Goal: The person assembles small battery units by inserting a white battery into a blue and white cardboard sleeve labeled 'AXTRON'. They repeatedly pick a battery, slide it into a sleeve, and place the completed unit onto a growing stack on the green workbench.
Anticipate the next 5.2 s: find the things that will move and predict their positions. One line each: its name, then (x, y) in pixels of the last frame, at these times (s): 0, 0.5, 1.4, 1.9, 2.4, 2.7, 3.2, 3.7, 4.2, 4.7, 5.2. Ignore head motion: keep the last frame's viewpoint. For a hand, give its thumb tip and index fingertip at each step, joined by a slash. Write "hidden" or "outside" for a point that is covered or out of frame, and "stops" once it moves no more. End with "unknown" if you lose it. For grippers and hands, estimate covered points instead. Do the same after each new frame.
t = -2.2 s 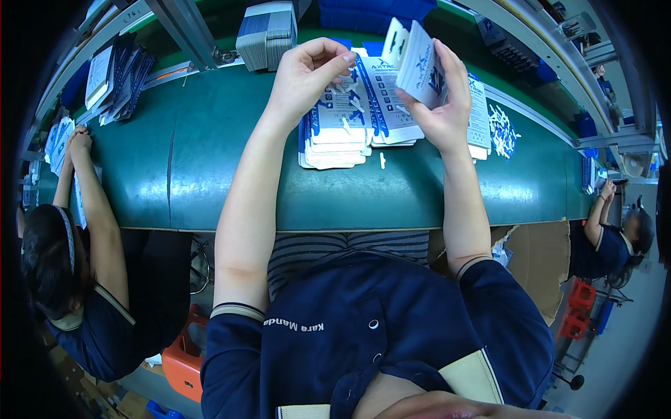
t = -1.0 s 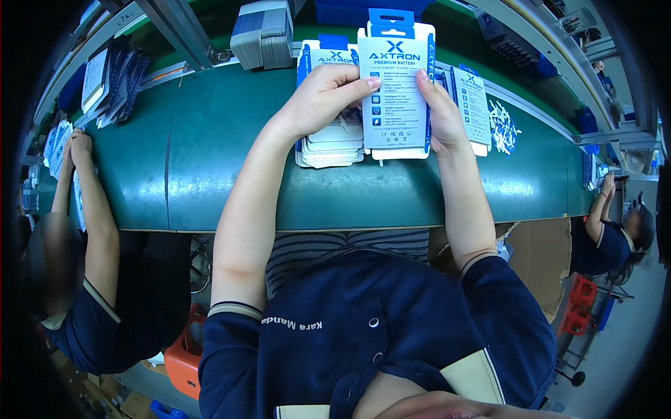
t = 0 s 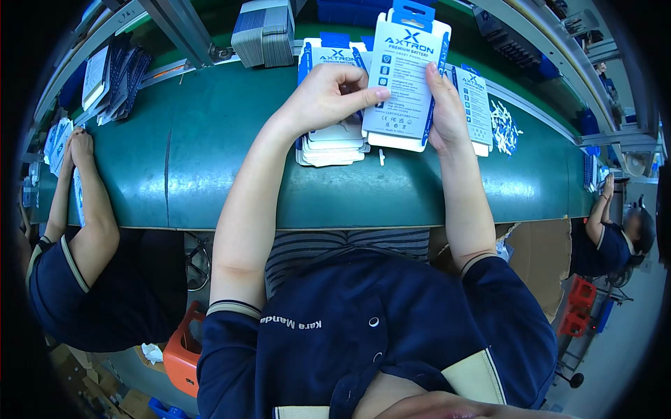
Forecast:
folded blue and white AXTRON sleeve: (404, 80) (396, 65) (378, 87) (382, 106) (383, 114) (382, 124) (377, 127) (378, 130) (374, 131) (372, 147) (391, 143)
left hand: (382, 94)/(364, 104) (382, 89)/(366, 107) (367, 65)/(366, 84) (387, 94)/(357, 114) (389, 86)/(374, 44) (376, 85)/(383, 57) (374, 85)/(382, 58) (376, 85)/(385, 64) (379, 82)/(373, 72) (380, 91)/(375, 94) (388, 97)/(378, 101)
right hand: (431, 63)/(401, 62) (415, 72)/(392, 70) (402, 77)/(393, 59) (407, 76)/(422, 52) (406, 81)/(406, 57) (400, 85)/(398, 63) (394, 88)/(393, 63) (395, 86)/(392, 70) (393, 87)/(393, 81) (392, 96)/(380, 97) (394, 97)/(387, 97)

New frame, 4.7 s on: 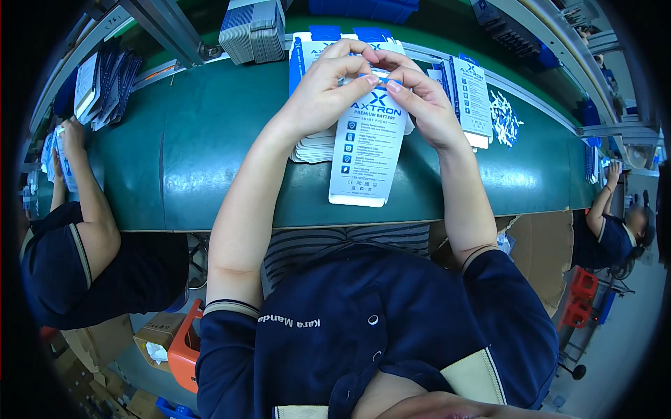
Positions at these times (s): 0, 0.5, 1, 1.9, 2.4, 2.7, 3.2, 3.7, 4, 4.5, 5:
folded blue and white AXTRON sleeve: (368, 141) (387, 137) (383, 145) (371, 147) (362, 147) (360, 145) (360, 141) (364, 143) (374, 148) (370, 131) (377, 116)
left hand: (375, 84)/(370, 87) (383, 90)/(374, 94) (385, 90)/(381, 95) (377, 86)/(374, 91) (375, 86)/(372, 88) (376, 89)/(373, 89) (378, 91)/(373, 89) (378, 90)/(373, 92) (384, 98)/(377, 100) (386, 86)/(385, 69) (393, 82)/(375, 51)
right hand: (388, 89)/(375, 90) (390, 90)/(383, 90) (391, 89)/(386, 99) (406, 82)/(381, 87) (402, 88)/(382, 92) (399, 98)/(383, 100) (392, 97)/(389, 104) (389, 95)/(382, 96) (391, 101)/(387, 104) (394, 86)/(386, 87) (416, 72)/(406, 77)

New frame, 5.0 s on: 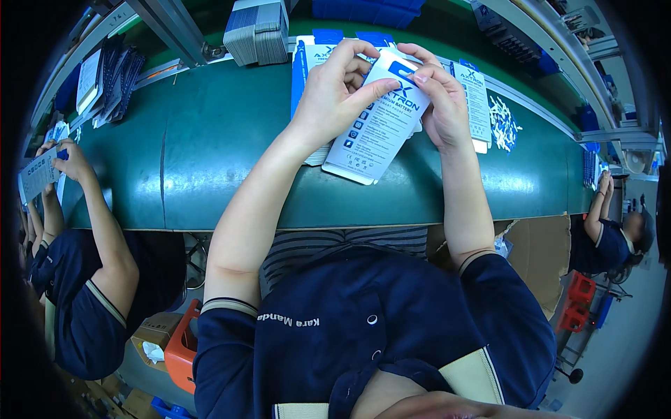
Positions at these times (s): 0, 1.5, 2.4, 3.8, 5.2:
folded blue and white AXTRON sleeve: (377, 120) (381, 125) (381, 123) (373, 136) (378, 134)
left hand: (394, 86)/(377, 55) (383, 66)/(373, 68) (386, 68)/(374, 70) (359, 77)/(357, 77) (384, 82)/(375, 77)
right hand: (417, 77)/(406, 82) (410, 78)/(422, 83) (419, 74)/(418, 79) (410, 87)/(403, 80) (399, 70)/(401, 72)

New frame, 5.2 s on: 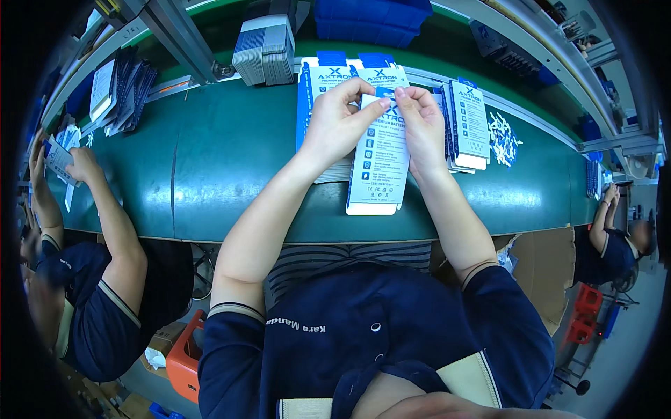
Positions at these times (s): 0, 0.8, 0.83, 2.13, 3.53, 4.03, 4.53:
folded blue and white AXTRON sleeve: (380, 153) (348, 91) (349, 90) (488, 93) (493, 124) stops
small bunch of flat AXTRON sleeves: (384, 78) (384, 78) (384, 78) (384, 78) (384, 78) (384, 78) (406, 98)
left hand: (384, 102)/(375, 98) (301, 55)/(298, 56) (301, 56)/(299, 56) (241, 66)/(276, 54) (369, 110)/(352, 80) (390, 146)/(375, 110) (343, 96)/(308, 68)
right hand: (398, 91)/(401, 92) (375, 110)/(374, 95) (379, 108)/(378, 94) (436, 89)/(439, 110) (397, 99)/(419, 80) (384, 110)/(413, 92) (403, 95)/(412, 86)

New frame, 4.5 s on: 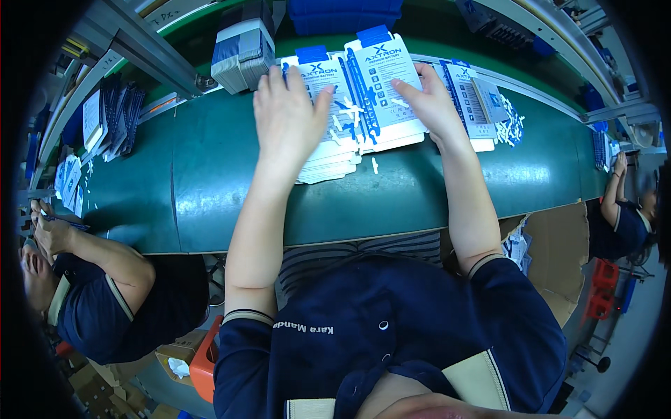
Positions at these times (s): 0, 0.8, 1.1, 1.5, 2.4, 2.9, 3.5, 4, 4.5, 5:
small bunch of flat AXTRON sleeves: (386, 86) (379, 71) (330, 85) (338, 166) (360, 188) (400, 157) (405, 182) (421, 118) (420, 170) (434, 176)
left hand: (329, 90)/(290, 67) (302, 81)/(305, 62) (295, 77)/(296, 55) (297, 79)/(301, 61) (302, 79)/(296, 63) (302, 79)/(297, 62) (299, 78)/(295, 62) (299, 77)/(302, 61) stops
right hand: (392, 81)/(401, 71) (409, 78)/(412, 52) (381, 93)/(369, 81) (416, 151)/(392, 141) (424, 166)/(400, 160) (460, 162)/(442, 148) (457, 183)/(438, 173) (455, 142)/(450, 121) (461, 178)/(452, 162) (475, 184)/(467, 168)

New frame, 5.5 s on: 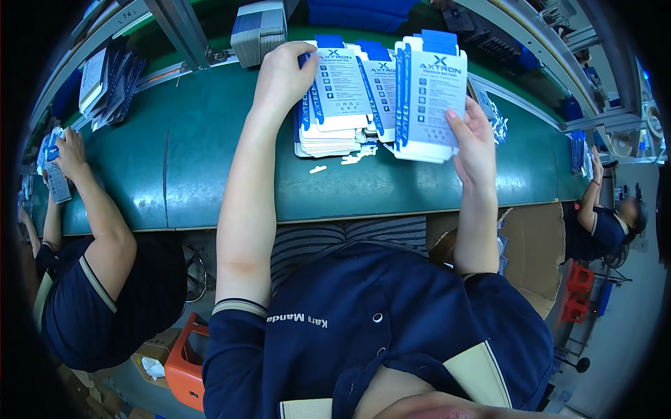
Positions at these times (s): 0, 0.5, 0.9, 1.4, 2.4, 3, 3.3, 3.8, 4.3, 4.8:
folded blue and white AXTRON sleeve: (481, 100) (481, 100) (481, 100) (481, 100) (481, 100) (472, 96) (527, 104) (461, 106) (457, 129) (530, 239)
small bunch of flat AXTRON sleeves: (430, 100) (391, 85) (376, 84) (355, 83) (347, 105) stops
pile of folded AXTRON sleeves: (461, 104) (461, 104) (461, 104) (461, 104) (461, 104) (461, 104) (461, 104) (461, 104) (451, 134) (519, 239)
left hand: (315, 60)/(311, 46) (321, 72)/(319, 51) (317, 73)/(319, 52) (307, 67)/(315, 49) (340, 81)/(327, 55) unknown
right hand: (449, 111)/(448, 94) (407, 86)/(401, 79) (398, 76)/(389, 71) (371, 80)/(369, 73) (402, 163)/(414, 129) (485, 110)/(494, 115) (535, 118)/(536, 111) (464, 87)/(479, 77) (442, 122)/(457, 98) (525, 240)/(524, 213)

